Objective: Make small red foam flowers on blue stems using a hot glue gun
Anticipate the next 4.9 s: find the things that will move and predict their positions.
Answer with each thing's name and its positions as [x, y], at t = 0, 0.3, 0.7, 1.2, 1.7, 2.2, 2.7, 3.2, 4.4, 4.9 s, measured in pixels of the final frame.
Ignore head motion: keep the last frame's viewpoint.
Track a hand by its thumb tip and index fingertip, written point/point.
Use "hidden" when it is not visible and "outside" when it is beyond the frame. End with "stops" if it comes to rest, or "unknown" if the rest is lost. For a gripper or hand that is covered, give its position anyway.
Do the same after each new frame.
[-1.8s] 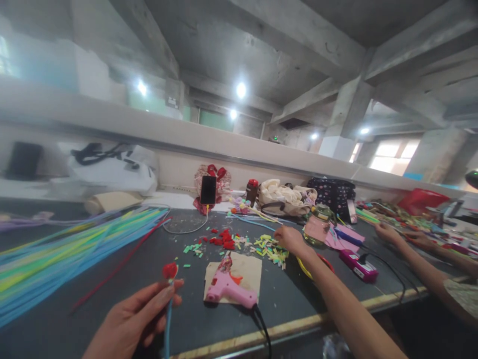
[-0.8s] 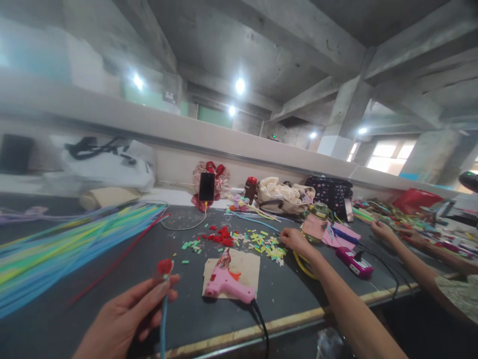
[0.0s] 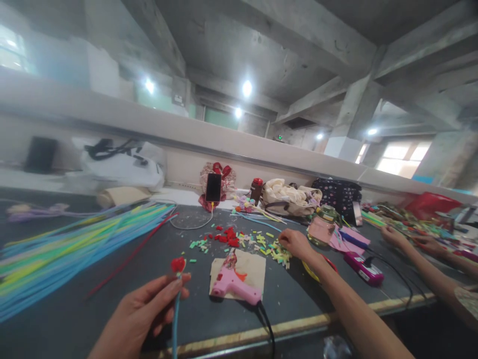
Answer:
red foam flower on blue stem: [178, 294] [177, 294] [177, 295] [175, 295] [178, 294] [182, 294] [182, 293] [179, 294] [156, 310] [160, 311]
small green foam piece: hidden hidden hidden hidden hidden hidden hidden hidden [162, 303] [169, 285]
left hand: [184, 283]/[187, 282] [182, 283]/[184, 284] [185, 281]/[188, 281] [182, 283]/[186, 282] [182, 285]/[185, 285] [189, 284]/[191, 282] [188, 284]/[189, 281] [185, 286]/[186, 281] [164, 282]/[175, 287] [171, 282]/[172, 295]
right hand: [278, 242]/[277, 239] [278, 238]/[278, 236] [266, 236]/[266, 234] [252, 235]/[251, 233] [262, 230]/[261, 229] [281, 246]/[279, 243] [290, 245]/[289, 243] [280, 250]/[280, 248] [164, 300]/[174, 301] [169, 286]/[176, 291]

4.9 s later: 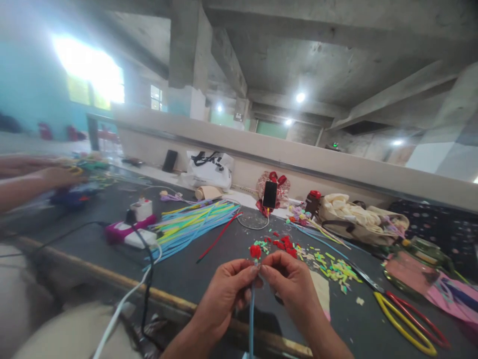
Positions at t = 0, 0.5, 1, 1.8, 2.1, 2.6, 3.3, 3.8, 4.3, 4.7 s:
red foam flower on blue stem: [253, 285] [250, 284] [247, 278] [250, 290] [252, 296] [266, 291] stops
small green foam piece: [258, 268] [257, 262] [264, 247] [272, 262] [270, 270] [270, 281] [270, 281] [269, 281] [269, 286] [270, 282]
left hand: [260, 266]/[259, 277] [257, 264]/[254, 274] [254, 262]/[253, 278] [261, 275]/[262, 289] [265, 280]/[265, 297] [268, 290]/[269, 305] [269, 289]/[270, 303] [273, 283]/[268, 304] [266, 290]/[266, 305] [264, 285]/[264, 305]
right hand: [259, 269]/[263, 275] [259, 259]/[262, 270] [267, 254]/[265, 249] [280, 259]/[278, 263] [273, 267]/[272, 270] [273, 280]/[273, 283] [273, 277]/[274, 281] [273, 277]/[276, 284] [273, 281]/[275, 285] [277, 278]/[272, 283]

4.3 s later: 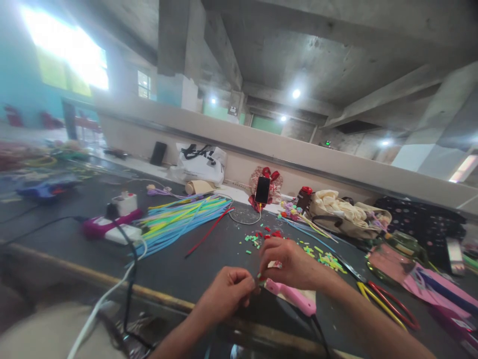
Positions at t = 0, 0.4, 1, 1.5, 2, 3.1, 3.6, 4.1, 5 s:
red foam flower on blue stem: [258, 283] [257, 282] [250, 269] [251, 271] [255, 267] [250, 260] [233, 272] [229, 266] [240, 276]
small green foam piece: [258, 280] [259, 277] [251, 266] [251, 268] hidden hidden [243, 248] [230, 243] [243, 254]
left hand: [254, 284]/[254, 299] [253, 279]/[252, 298] [250, 269]/[250, 290] [249, 274]/[245, 296] [248, 276]/[249, 295] [251, 263]/[251, 278] [242, 257]/[246, 263] [233, 253]/[234, 257] [245, 266]/[248, 268]
right hand: [262, 275]/[264, 279] [266, 272]/[261, 277] [272, 270]/[262, 266] [249, 287]/[245, 262] [249, 271]/[243, 261] [248, 257]/[243, 251] [270, 242]/[266, 244] [246, 276]/[245, 298] [239, 289]/[232, 295]

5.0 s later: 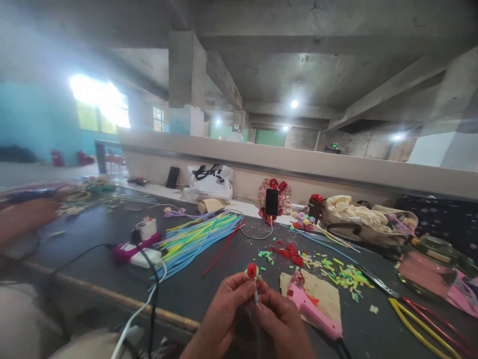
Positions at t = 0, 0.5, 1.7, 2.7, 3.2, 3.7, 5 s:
red foam flower on blue stem: [255, 294] [254, 298] [257, 297] [258, 299] [263, 301] [260, 299] [254, 302]
left hand: [259, 283]/[263, 286] [256, 280]/[258, 284] [254, 275]/[258, 274] [262, 281]/[264, 290] [269, 290]/[262, 284] [268, 288]/[261, 285] [259, 282]/[257, 289]
right hand: [256, 308]/[250, 315] [274, 312]/[270, 315] [271, 285]/[270, 296] [312, 321]/[309, 331] unknown

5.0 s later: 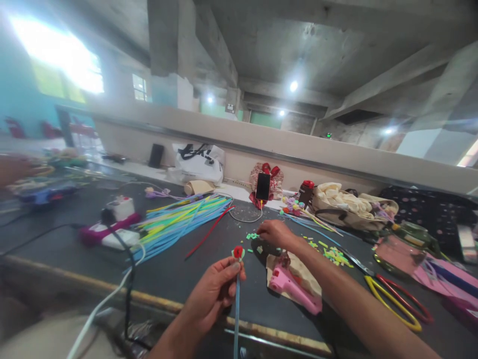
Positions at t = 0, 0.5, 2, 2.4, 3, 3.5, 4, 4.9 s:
red foam flower on blue stem: [238, 284] [238, 283] [237, 287] [242, 288] [239, 287] [236, 289] [247, 291] [270, 289]
pink hot glue gun: [291, 285] [291, 285] [291, 285] [291, 285] [291, 285] [291, 285] [291, 277] [349, 251]
small green foam piece: hidden hidden [244, 263] [245, 264] [245, 267] [242, 263] [255, 271] hidden
left hand: [244, 265]/[242, 272] [242, 262]/[243, 271] [241, 262]/[240, 270] [248, 270]/[245, 279] [246, 270]/[243, 275] [242, 266]/[240, 273] [257, 271]/[255, 280] [286, 265]/[281, 272]
right hand: [260, 238]/[259, 234] [258, 233]/[259, 232] [252, 265]/[250, 266] [247, 270]/[249, 275] [250, 260]/[251, 266] [271, 350]/[261, 354] [301, 294]/[297, 282] [353, 264]/[346, 270]

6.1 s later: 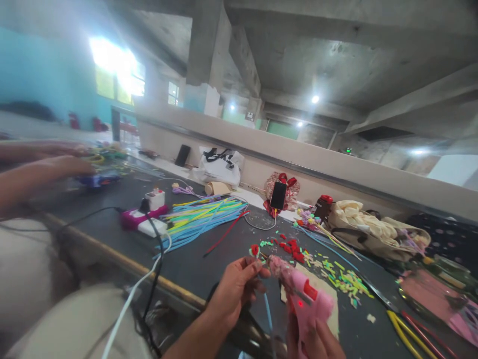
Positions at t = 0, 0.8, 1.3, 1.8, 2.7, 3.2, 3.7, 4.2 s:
red foam flower on blue stem: [263, 284] [264, 287] [264, 288] [261, 288] [265, 300] [267, 301] [284, 288] [287, 298]
pink hot glue gun: hidden hidden hidden [323, 297] [319, 309] stops
small green foam piece: hidden hidden hidden [264, 266] [279, 288] [279, 289] [290, 285] [290, 295]
left hand: [263, 260]/[261, 269] [264, 265]/[263, 272] [264, 265]/[263, 274] [264, 265]/[260, 272] [277, 281]/[277, 297] [278, 284]/[276, 304] [278, 296]/[278, 309] [274, 303]/[276, 319]

